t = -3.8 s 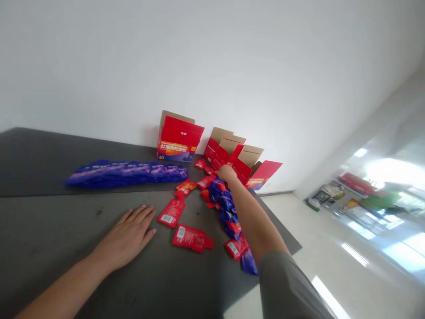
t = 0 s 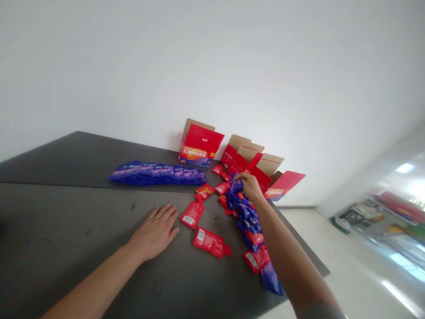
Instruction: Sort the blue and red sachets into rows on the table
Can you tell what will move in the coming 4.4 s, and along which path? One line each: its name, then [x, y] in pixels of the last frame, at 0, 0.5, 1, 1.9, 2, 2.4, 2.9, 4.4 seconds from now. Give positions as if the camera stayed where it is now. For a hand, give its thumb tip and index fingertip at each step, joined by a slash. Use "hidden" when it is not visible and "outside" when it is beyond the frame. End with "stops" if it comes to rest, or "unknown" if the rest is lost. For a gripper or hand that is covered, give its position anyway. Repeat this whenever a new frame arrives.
blue sachet: [236, 184] [160, 163] [156, 169] [159, 172] stops
right hand: [240, 180]/[234, 180] [159, 164]/[161, 162] [161, 169]/[158, 167] [223, 197]/[232, 192] [225, 200]/[230, 192] [234, 191]/[233, 188] [230, 202]/[234, 197] [218, 190]/[214, 187]

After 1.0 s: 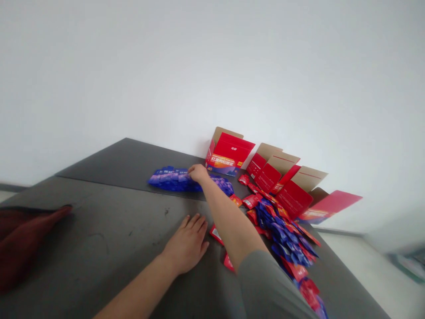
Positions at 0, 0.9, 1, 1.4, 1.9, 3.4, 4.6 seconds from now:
right hand: [191, 177]/[188, 174] [252, 213]/[262, 208] [255, 216]/[260, 207] [265, 208]/[264, 203] [261, 220]/[264, 214] [250, 206]/[245, 201] [253, 190]/[255, 192]

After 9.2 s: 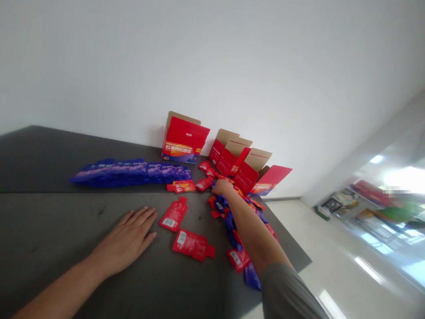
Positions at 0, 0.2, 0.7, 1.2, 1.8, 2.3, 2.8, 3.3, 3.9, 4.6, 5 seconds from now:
blue sachet: [216, 185] [221, 187] [169, 192] [197, 199] [159, 191] [106, 210] [84, 211] [83, 208] [68, 210] [71, 207] [71, 207]
red sachet with barcode: [174, 214] [174, 214] [174, 214] [180, 216] [196, 213] stops
left hand: [155, 234]/[158, 216] [155, 233]/[158, 216] [155, 233]/[159, 215] [155, 232]/[159, 215] [155, 233]/[158, 216] [150, 231]/[160, 216] [150, 237]/[158, 215] [147, 237]/[157, 215] [146, 234]/[157, 217] [139, 264]/[142, 240] outside/[120, 286]
right hand: [214, 191]/[217, 187] [222, 186]/[223, 185] [171, 194]/[171, 194] [192, 200]/[193, 199] [157, 200]/[158, 199] [85, 229]/[98, 205] [61, 229]/[71, 214] [50, 232]/[68, 216] [55, 225]/[86, 206] [225, 200]/[225, 201] [231, 187]/[229, 189]

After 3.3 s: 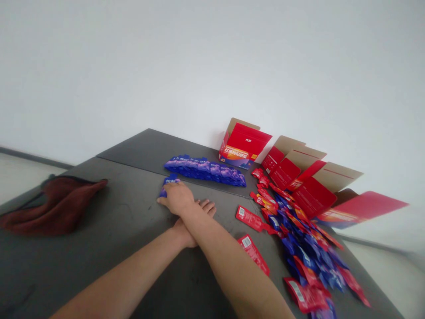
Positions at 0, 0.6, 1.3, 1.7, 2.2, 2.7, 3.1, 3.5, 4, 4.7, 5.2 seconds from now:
blue sachet: hidden hidden hidden [290, 210] [219, 187] [174, 187] [176, 188] [178, 191] stops
blue sachet: hidden hidden hidden hidden hidden hidden hidden hidden [282, 214] [224, 192] [188, 190]
left hand: [208, 226]/[215, 210] [206, 224]/[214, 211] [203, 247]/[204, 227] [187, 287]/[190, 258] [185, 290]/[193, 263] [182, 292]/[194, 266] [182, 292]/[193, 267] [183, 292]/[190, 263] [185, 289]/[190, 260] [186, 290]/[193, 264] [185, 291]/[194, 266]
right hand: [156, 200]/[164, 192] [163, 196]/[175, 188] [284, 217]/[282, 217] [297, 204]/[291, 205] [230, 190]/[226, 190] [171, 196]/[171, 194] [170, 196]/[172, 195] [244, 210]/[246, 213] [281, 215]/[285, 213] [234, 198]/[230, 198] [187, 198]/[186, 196]

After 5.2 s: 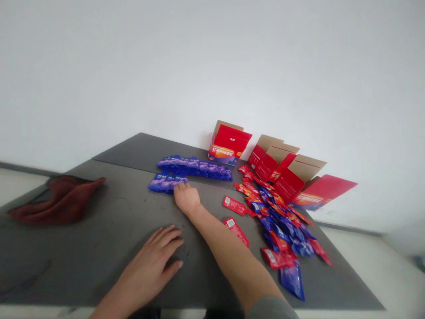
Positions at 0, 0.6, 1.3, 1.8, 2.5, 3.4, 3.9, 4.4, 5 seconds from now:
blue sachet: [292, 280] [292, 280] [302, 283] [340, 287] [187, 186] stops
blue sachet: hidden hidden hidden hidden hidden hidden [239, 178] [195, 188] [196, 188]
right hand: [179, 191]/[178, 190] [259, 203]/[260, 206] [297, 285]/[310, 296] [346, 286]/[343, 287] [188, 190]/[192, 194] [256, 206]/[255, 206] [251, 183]/[245, 180] [195, 197]/[196, 198] [192, 198]/[192, 198]

